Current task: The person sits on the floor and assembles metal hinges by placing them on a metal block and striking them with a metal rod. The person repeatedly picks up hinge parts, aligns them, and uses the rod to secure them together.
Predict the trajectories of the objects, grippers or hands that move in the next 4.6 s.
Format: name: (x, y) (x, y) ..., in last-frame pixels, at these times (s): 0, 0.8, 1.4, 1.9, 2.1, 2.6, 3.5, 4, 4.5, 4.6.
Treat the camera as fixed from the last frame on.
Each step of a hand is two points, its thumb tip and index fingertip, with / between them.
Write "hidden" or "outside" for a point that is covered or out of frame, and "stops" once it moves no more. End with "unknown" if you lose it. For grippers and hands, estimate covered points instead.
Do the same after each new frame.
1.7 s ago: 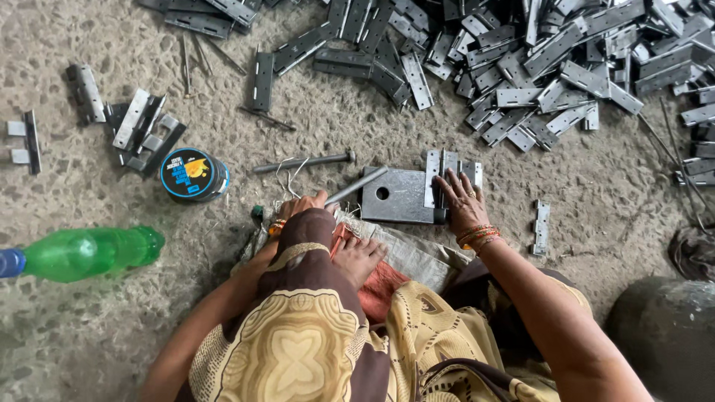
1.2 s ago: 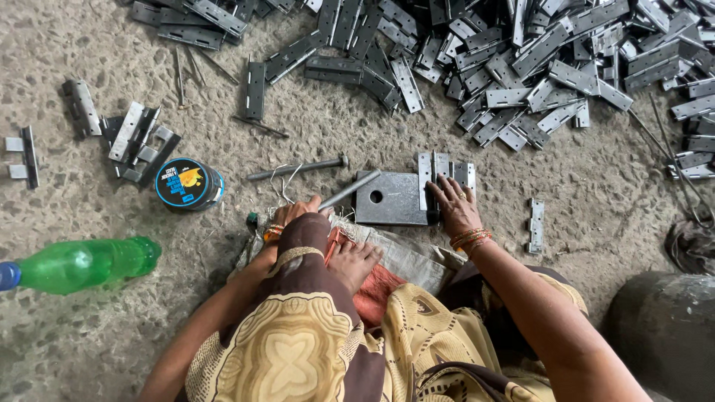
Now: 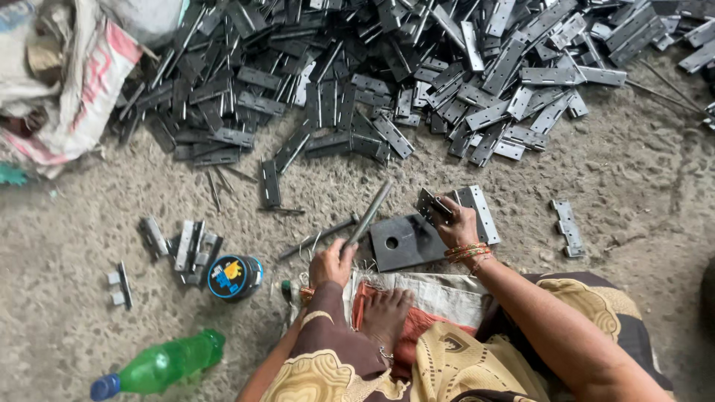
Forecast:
metal striking rod: (368, 217) (413, 177) (368, 232) (349, 234) (352, 234) (347, 235) stops
left hand: (355, 244)/(349, 242) (390, 215)/(387, 205) (351, 253)/(347, 249) (334, 257)/(327, 255) (336, 256)/(330, 254) (334, 257)/(325, 257) (333, 260)/(324, 260) (334, 259)/(325, 260) (335, 251)/(327, 252) (333, 253)/(325, 255)
right hand: (431, 209)/(434, 196) (433, 213)/(429, 198) (443, 208)/(443, 198) outside outside (501, 215)/(539, 186) (462, 231)/(492, 212) (472, 227)/(486, 218) (483, 214)/(491, 208) (491, 207)/(498, 201)

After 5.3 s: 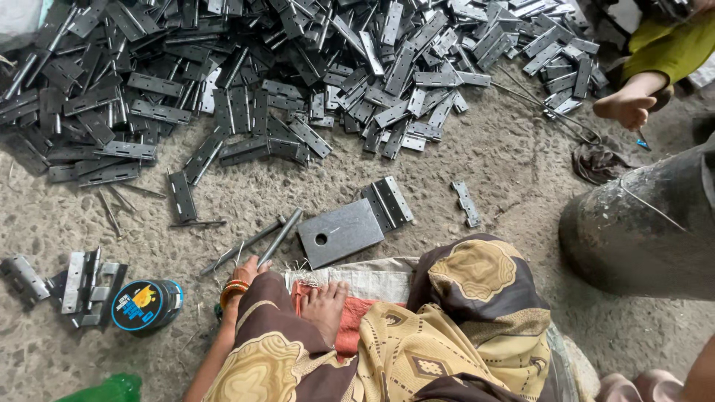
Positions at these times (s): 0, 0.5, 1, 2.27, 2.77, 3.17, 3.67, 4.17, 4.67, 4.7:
steel hinge: (387, 203) (387, 203) (395, 197) (473, 154) hidden hidden hidden hidden hidden hidden
left hand: (283, 263)/(274, 265) (278, 261)/(268, 262) (278, 268)/(268, 267) (276, 267)/(264, 266) (275, 263)/(264, 260) (277, 268)/(266, 265) (264, 262)/(254, 260) (274, 174)/(277, 160) (290, 180)/(299, 167) (291, 185)/(301, 171)

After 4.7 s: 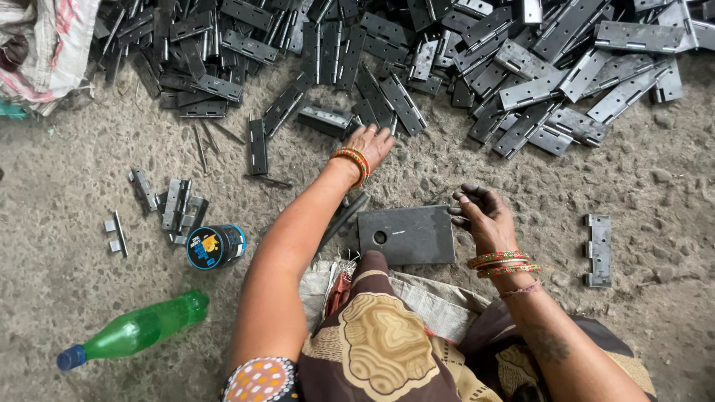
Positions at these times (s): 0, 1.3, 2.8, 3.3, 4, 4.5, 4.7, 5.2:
steel hinge: (366, 123) (330, 154) (411, 221) (434, 227) (427, 221) (430, 222) (431, 220) (430, 234)
steel hinge: hidden (369, 127) (369, 127) (369, 127) (363, 121) (361, 151) (357, 148) (355, 185)
left hand: (370, 155)/(389, 138) (327, 164)/(334, 165) (391, 223)/(395, 222) (332, 161)/(323, 159) (379, 151)/(359, 117) (361, 157)/(356, 164) (360, 141)/(359, 152) (360, 207)/(350, 194)
right hand: (464, 199)/(464, 187) (439, 205)/(440, 197) (423, 217)/(419, 213) (446, 218)/(446, 210) (436, 217)/(456, 204) (436, 213)/(455, 196) (437, 210)/(454, 195) (441, 205)/(457, 186)

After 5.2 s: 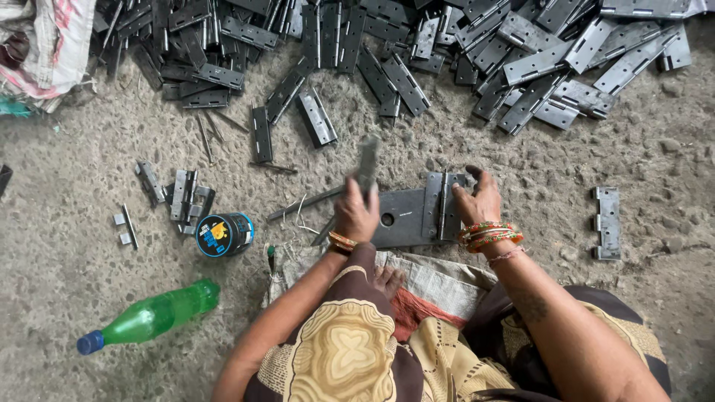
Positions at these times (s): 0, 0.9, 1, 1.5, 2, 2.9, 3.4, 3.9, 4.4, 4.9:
steel hinge: (368, 165) (427, 197) (424, 197) (433, 201) (437, 203) (441, 203) (441, 204) (438, 202) (441, 204) (437, 199)
steel hinge: (316, 117) (316, 117) (316, 117) (316, 117) (306, 115) (293, 157) (292, 162) (290, 158) (278, 131) (386, 192)
steel hinge: hidden hidden hidden hidden hidden (288, 164) (321, 176) stops
left hand: (373, 190)/(363, 178) (413, 210)/(414, 211) (408, 206)/(409, 206) (402, 202)/(401, 201) (324, 129)/(305, 127) (281, 174)/(279, 174) (303, 186)/(304, 179) (307, 170)/(285, 171) (282, 143)/(283, 141) (382, 214)/(373, 204)
right hand: (456, 187)/(472, 167) (429, 193)/(432, 182) (428, 195)/(429, 185) (444, 195)/(445, 192) (454, 195)/(461, 184) (456, 188)/(477, 170) (457, 186)/(477, 168) (456, 186)/(476, 167) (455, 186)/(477, 166) (451, 184)/(467, 158)

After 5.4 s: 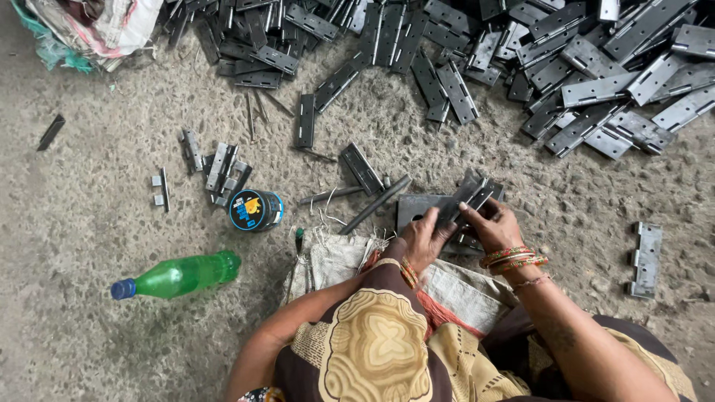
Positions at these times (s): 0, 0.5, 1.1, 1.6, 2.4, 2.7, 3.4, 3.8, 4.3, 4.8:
steel hinge: (483, 199) (483, 199) (483, 199) (483, 199) (489, 216) hidden hidden hidden hidden (501, 194)
steel hinge: (460, 202) (460, 211) (433, 132) (433, 205) (469, 206) (480, 207) (478, 203) (506, 194) stops
steel hinge: (362, 169) (362, 169) (362, 169) (362, 169) (362, 169) (362, 169) (365, 162) (372, 137) (421, 204) (466, 211)
left hand: (451, 229)/(437, 214) (446, 224)/(451, 217) (418, 172)/(424, 165) (421, 219)/(410, 214) (451, 229)/(448, 222) (463, 250)/(474, 234) (382, 179)/(352, 168) (368, 154)/(369, 147) (409, 231)/(402, 220) (443, 245)/(440, 218)
right hand: (464, 207)/(464, 206) (473, 211)/(468, 205) (514, 187)/(514, 178) (513, 191)/(521, 182) (518, 195)/(525, 196) (506, 193)/(524, 195) (503, 195)/(530, 189) (509, 194)/(535, 186) (514, 192)/(541, 178) (459, 207)/(471, 200)

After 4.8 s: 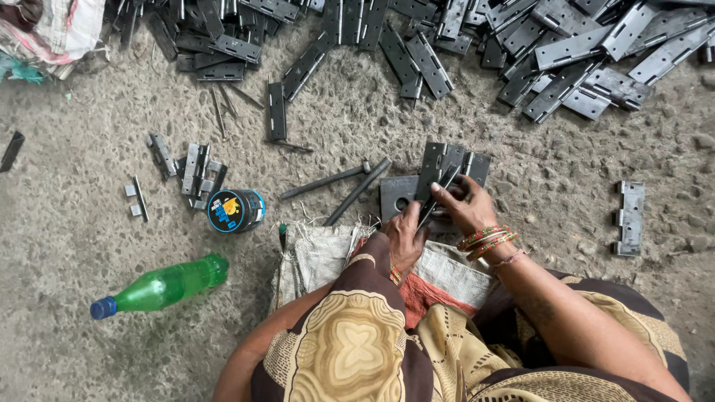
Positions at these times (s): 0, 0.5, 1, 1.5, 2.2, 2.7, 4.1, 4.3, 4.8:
steel hinge: hidden hidden hidden hidden hidden hidden (462, 161) (454, 163) (443, 170)
steel hinge: (471, 170) (471, 170) (471, 170) (463, 188) (462, 194) (463, 184) (462, 160) (454, 163) (441, 167)
steel hinge: (442, 164) (442, 164) (442, 164) (442, 164) (408, 215) (384, 249) (380, 234) (353, 239) (210, 238)
steel hinge: (439, 192) (438, 193) (433, 198) (425, 173) (431, 185) (422, 182) (446, 166) (437, 167) (425, 163)
left hand: (423, 228)/(419, 201) (413, 224)/(412, 208) (413, 211)/(421, 204) (419, 188)/(410, 191) (439, 182)/(412, 155) (420, 177)/(411, 161) (459, 190)/(432, 159) (445, 179)/(424, 148) (424, 179)/(420, 152)
right hand: (435, 188)/(448, 179) (437, 198)/(437, 186) (443, 194)/(444, 186) (482, 168)/(488, 175) (469, 170)/(473, 185) (481, 142)/(484, 169) (461, 167)/(477, 160) (453, 165)/(466, 157) (429, 182)/(441, 145)

